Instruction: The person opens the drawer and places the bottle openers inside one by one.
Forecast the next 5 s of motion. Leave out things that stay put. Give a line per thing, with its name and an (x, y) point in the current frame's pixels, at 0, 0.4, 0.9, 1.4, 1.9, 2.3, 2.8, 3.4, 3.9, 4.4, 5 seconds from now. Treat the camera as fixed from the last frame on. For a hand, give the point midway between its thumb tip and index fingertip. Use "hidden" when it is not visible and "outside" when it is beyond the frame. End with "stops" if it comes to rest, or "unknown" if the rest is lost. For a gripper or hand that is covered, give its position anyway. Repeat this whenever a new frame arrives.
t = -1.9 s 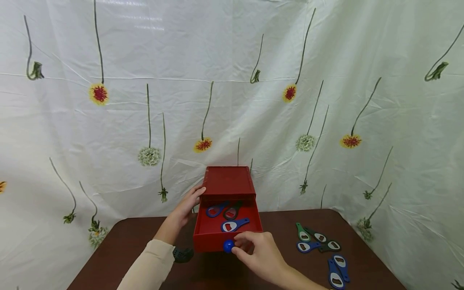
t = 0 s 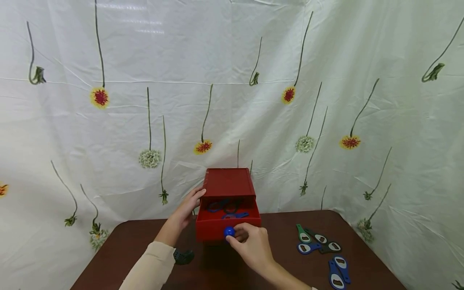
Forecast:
red top drawer with blue knob: (228, 224) (229, 220) (228, 217) (228, 213) (228, 209) (228, 207) stops
right hand: (219, 234) (219, 229) (219, 222) (220, 217) (220, 213) (220, 210) (220, 208) (220, 207) (220, 213) (220, 221) (217, 222)

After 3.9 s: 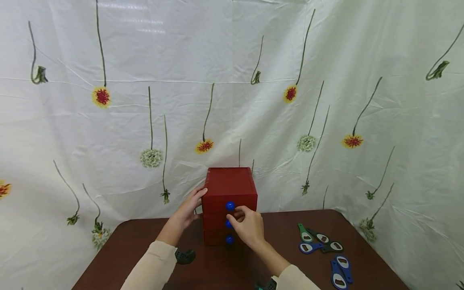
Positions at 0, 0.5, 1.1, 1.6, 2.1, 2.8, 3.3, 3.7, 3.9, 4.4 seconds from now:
right hand: (221, 213) (221, 220) (219, 222) (219, 222) (219, 225) (219, 228) (219, 231) (219, 234) (219, 235) (219, 238)

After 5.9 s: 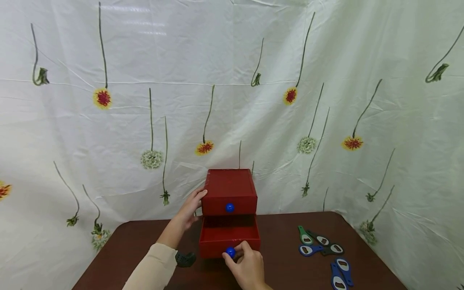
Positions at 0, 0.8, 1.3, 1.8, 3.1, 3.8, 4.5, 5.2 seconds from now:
right hand: (219, 252) (219, 260) (219, 265) (220, 267) (271, 231) (298, 236) (313, 267) (321, 273)

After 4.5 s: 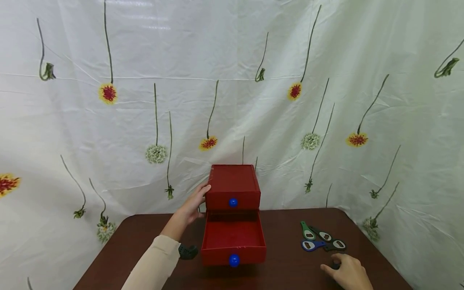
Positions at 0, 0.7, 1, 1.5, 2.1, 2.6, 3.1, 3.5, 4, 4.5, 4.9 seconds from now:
blue bottle opener: (339, 270) (339, 267) (337, 266) (331, 260) (319, 236) (302, 220) (281, 212) (264, 209) (238, 211) (220, 220) (215, 221)
right hand: (315, 262) (322, 268) (323, 268) (318, 261) (306, 236) (289, 222) (270, 214) (253, 210) (227, 213) (209, 222) (207, 221)

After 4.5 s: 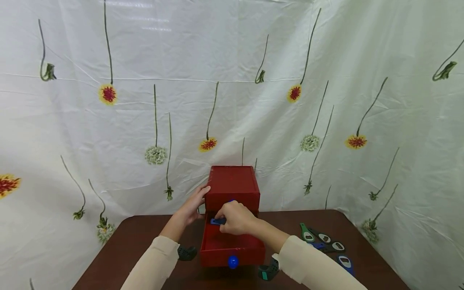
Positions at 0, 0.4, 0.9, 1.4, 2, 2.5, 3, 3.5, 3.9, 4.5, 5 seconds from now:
right hand: (208, 223) (207, 222) (205, 219) (216, 216) (234, 211) (253, 206) (271, 207) (289, 208) (301, 215) (318, 234) (326, 251)

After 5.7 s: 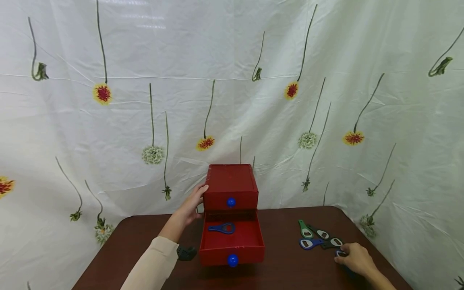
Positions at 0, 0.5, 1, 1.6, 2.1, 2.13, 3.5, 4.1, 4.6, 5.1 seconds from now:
blue bottle opener: (345, 261) (344, 259) (340, 250) (323, 233) (304, 221) (302, 220) (252, 221) (240, 226) stops
right hand: (326, 254) (327, 255) (324, 245) (307, 228) (288, 215) (287, 215) (237, 218) (230, 216) (237, 213) (252, 209)

